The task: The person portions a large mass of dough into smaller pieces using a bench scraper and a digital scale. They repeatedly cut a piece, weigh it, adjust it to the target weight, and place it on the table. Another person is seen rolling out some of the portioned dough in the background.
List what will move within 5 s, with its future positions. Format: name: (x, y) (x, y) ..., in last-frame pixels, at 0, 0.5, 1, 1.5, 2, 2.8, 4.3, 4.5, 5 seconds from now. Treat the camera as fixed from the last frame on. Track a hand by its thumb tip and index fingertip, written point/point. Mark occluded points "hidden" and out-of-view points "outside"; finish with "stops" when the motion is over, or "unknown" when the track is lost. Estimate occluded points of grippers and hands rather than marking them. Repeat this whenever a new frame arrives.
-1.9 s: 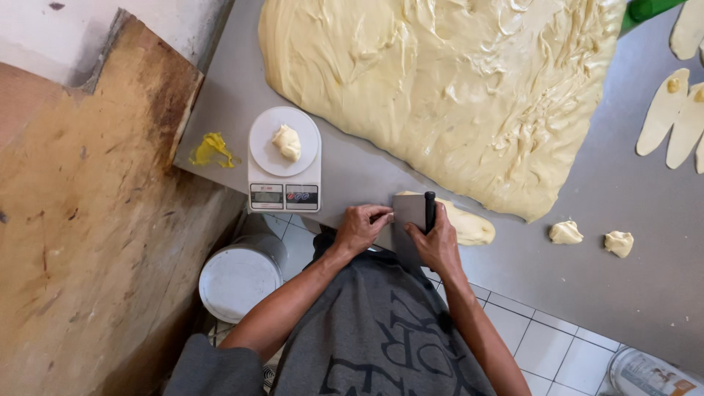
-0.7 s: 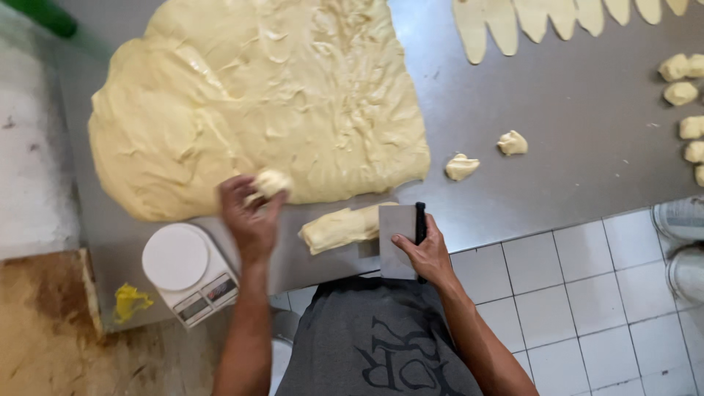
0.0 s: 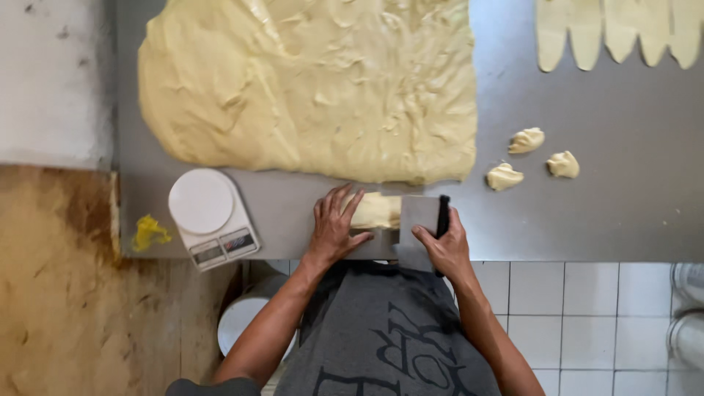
metal bench scraper with black handle: (422, 229) (345, 205) (341, 215) (369, 224) (358, 231) (243, 220) (370, 214) (362, 222) (264, 218)
strip of dough: (380, 211) (393, 211) (393, 211) (350, 209) (379, 215) (379, 215) (301, 227) (272, 244) (272, 244)
small dough portion: hidden (339, 221) (205, 196) (207, 203) (207, 203) (201, 208) (210, 203) stops
left hand: (370, 236)/(363, 191) (342, 229)/(341, 218) (221, 205)/(208, 188) (357, 226)/(352, 212) (315, 222)/(310, 214) (199, 218)/(198, 212) (345, 230)/(350, 226) (278, 211)/(280, 206) (219, 214)/(215, 212)
right hand: (410, 227)/(432, 208) (348, 220)/(358, 193) (331, 218)/(346, 195) (355, 221)/(371, 205) (349, 233)/(362, 207) (232, 227)/(244, 194) (360, 215)/(378, 198) (351, 222)/(367, 204) (254, 223)/(265, 191)

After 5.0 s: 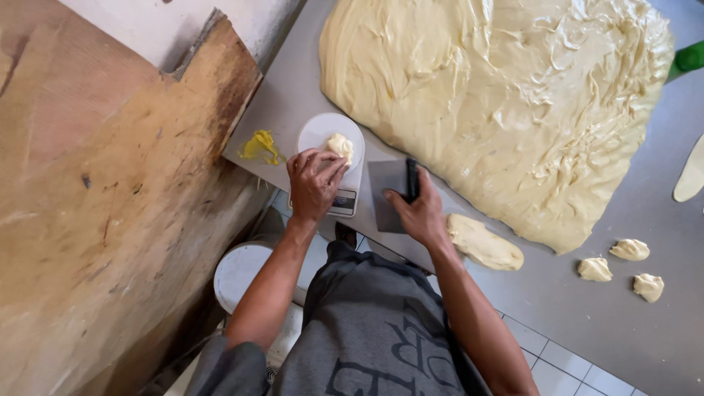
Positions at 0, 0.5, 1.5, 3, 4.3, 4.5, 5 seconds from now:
metal bench scraper with black handle: (393, 192) (364, 158) (514, 254) (541, 293) (484, 241) (495, 250) (468, 254)
strip of dough: (483, 243) (483, 243) (483, 243) (517, 250) (461, 228) (468, 224) (517, 250)
small dough portion: (340, 148) (335, 146) (348, 147) (595, 298) stops
left hand: (347, 165)/(345, 161) (399, 218)/(400, 215) (382, 187)/(384, 169) (475, 256)/(493, 218) (452, 239)/(450, 223) (459, 247)/(462, 229) (440, 236)/(442, 225)
right hand: (384, 192)/(406, 169) (357, 170)/(372, 148) (502, 241)/(524, 240) (532, 284)/(554, 277) (479, 230)/(492, 228) (488, 238)/(505, 235) (461, 250)/(480, 235)

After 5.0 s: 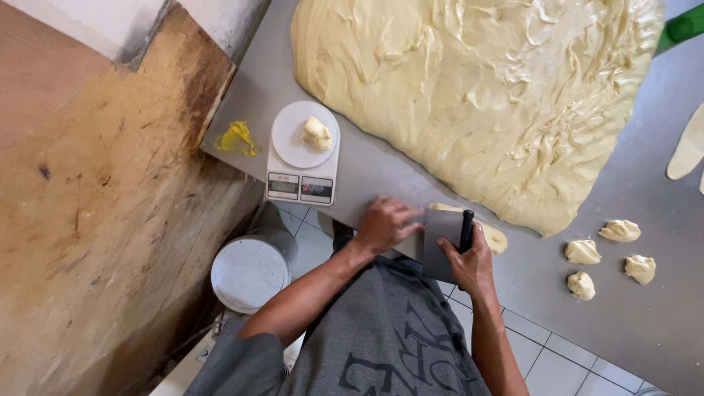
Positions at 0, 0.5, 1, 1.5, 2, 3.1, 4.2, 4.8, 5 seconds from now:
metal bench scraper with black handle: (447, 242) (451, 233) (423, 215) (419, 218) (446, 239) (439, 228) (549, 321) (459, 214) (452, 206)
strip of dough: (487, 234) (487, 234) (487, 234) (487, 234) (487, 234) (487, 234) (477, 224) (501, 239) (501, 239)
small dough portion: (318, 133) (378, 172) (402, 202) (328, 137) (306, 136) (309, 135) (637, 311) stops
left hand: (420, 225)/(421, 214) (384, 182)/(380, 165) (409, 216)/(411, 209) (328, 142)/(326, 123) (387, 177)/(393, 164) (329, 145)/(319, 123) (519, 266)/(539, 247) (436, 232)/(444, 222) (431, 227)/(438, 220)
right hand: (439, 238)/(459, 223) (441, 228)/(464, 213) (418, 223)/(439, 205) (409, 211)/(432, 201) (434, 224)/(454, 226) (429, 223)/(452, 215) (547, 308)/(564, 316) (452, 231)/(479, 211) (443, 224)/(469, 207)

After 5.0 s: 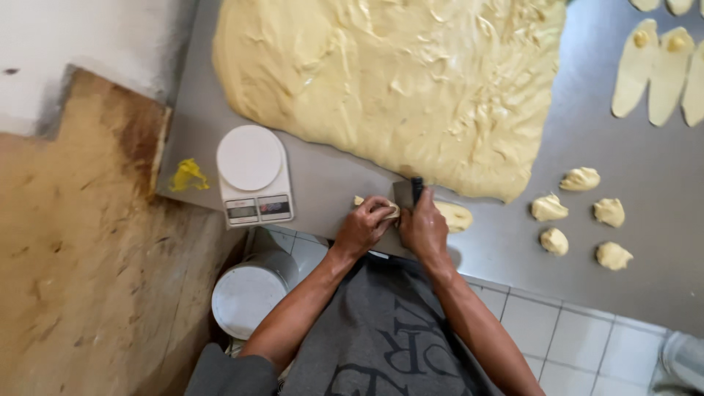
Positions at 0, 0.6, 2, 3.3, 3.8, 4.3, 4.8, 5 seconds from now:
metal bench scraper with black handle: (408, 195) (407, 218) (460, 246) (422, 210) (417, 218) (412, 228) stops
small dough portion: (388, 209) (252, 157) (422, 177) (679, 237) stops
small dough portion: hidden hidden hidden (402, 214) (249, 160) (246, 166) stops
tiny dough scrap: (359, 201) (359, 201) (359, 201) (359, 201) (359, 201) (350, 202) (340, 203) hidden
left hand: (391, 220)/(395, 212) (329, 190)/(337, 171) (441, 194)/(444, 180) (405, 227)/(411, 215) (256, 168)/(244, 148) (366, 213)/(365, 209) (340, 204)/(342, 198) (278, 174)/(275, 170)
right hand: (403, 214)/(425, 192) (395, 213)/(418, 208) (454, 241)/(471, 232) (416, 223)/(440, 201) (405, 218)/(428, 205) (404, 223)/(423, 218) (399, 227)/(419, 218) (400, 225)/(418, 214)

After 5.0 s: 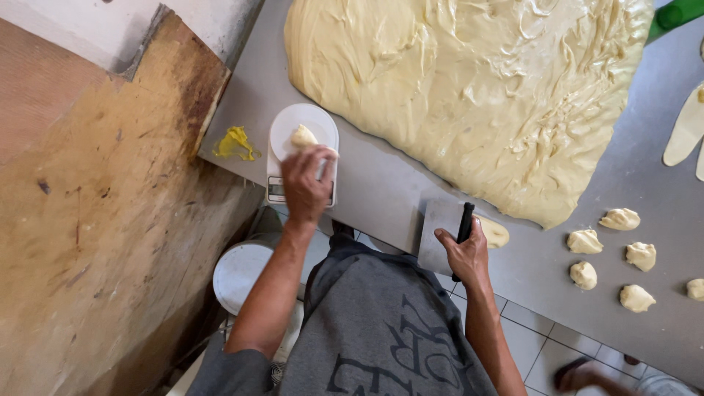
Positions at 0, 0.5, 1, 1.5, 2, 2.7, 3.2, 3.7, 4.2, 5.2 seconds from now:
metal bench scraper with black handle: (444, 235) (457, 234) (506, 262) (491, 250) (414, 215) (385, 200) (458, 231) (563, 322) (470, 225) (400, 188)
strip of dough: (494, 232) (494, 232) (481, 235) (462, 219) (392, 190) (415, 193) (415, 193) (415, 193) (416, 191) hidden
small dough portion: (304, 137) (304, 137) (304, 137) (304, 137) (304, 137) (304, 142) (327, 134) (554, 263) (544, 259) (544, 259)
left hand: (336, 156)/(334, 152) (361, 169)/(365, 161) (471, 245)/(483, 221) (469, 233)/(472, 207) (376, 202)/(374, 168) (308, 145)/(304, 139) (336, 140)/(328, 115) (560, 290)/(562, 272) (408, 210)/(403, 175) (358, 168)/(354, 151)
right hand: (439, 229)/(458, 222) (446, 229)/(465, 229) (496, 247)/(514, 252) (487, 235)/(494, 236) (404, 213)/(425, 199) (377, 203)/(396, 188) (452, 226)/(470, 221) (561, 307)/(577, 320) (465, 226)/(487, 214) (386, 177)/(404, 176)

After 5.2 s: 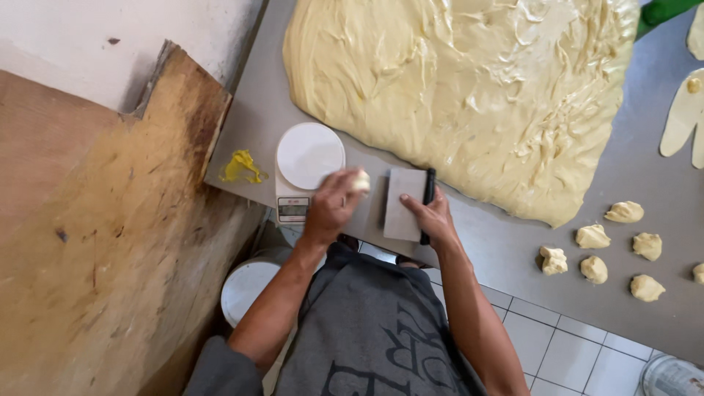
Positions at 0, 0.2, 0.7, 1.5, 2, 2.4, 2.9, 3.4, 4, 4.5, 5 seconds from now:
metal bench scraper with black handle: (408, 205) (410, 209) (434, 230) (423, 231) (409, 218) (410, 220) (403, 210) (543, 277) (446, 221) (416, 198) (442, 214)
strip of dough: hidden hidden (404, 203) (416, 200) (416, 200) (416, 200) (416, 200) (416, 200) (421, 202) (417, 203) (413, 203)
small dough portion: (359, 181) (313, 152) (315, 162) (360, 184) (381, 214) (383, 212) (379, 213) (480, 244) (487, 241) stops
small dough portion: hidden hidden hidden hidden hidden hidden hidden hidden hidden (389, 195) (310, 160)
left hand: (366, 189)/(362, 173) (335, 170)/(323, 150) (404, 221)/(401, 209) (359, 201)/(359, 170) (377, 223)/(391, 212) (377, 224)/(389, 212) (379, 218)/(388, 207) (481, 263)/(487, 244) (408, 219)/(416, 196) (390, 199)/(392, 191) (397, 211)/(396, 199)
right hand: (394, 195)/(411, 192) (402, 199)/(415, 194) (424, 219)/(440, 212) (413, 228)/(431, 218) (405, 226)/(421, 208) (407, 226)/(424, 207) (401, 218)/(420, 200) (535, 245)/(561, 255) (437, 223)/(462, 205) (409, 203)/(436, 182) (435, 203)/(442, 205)

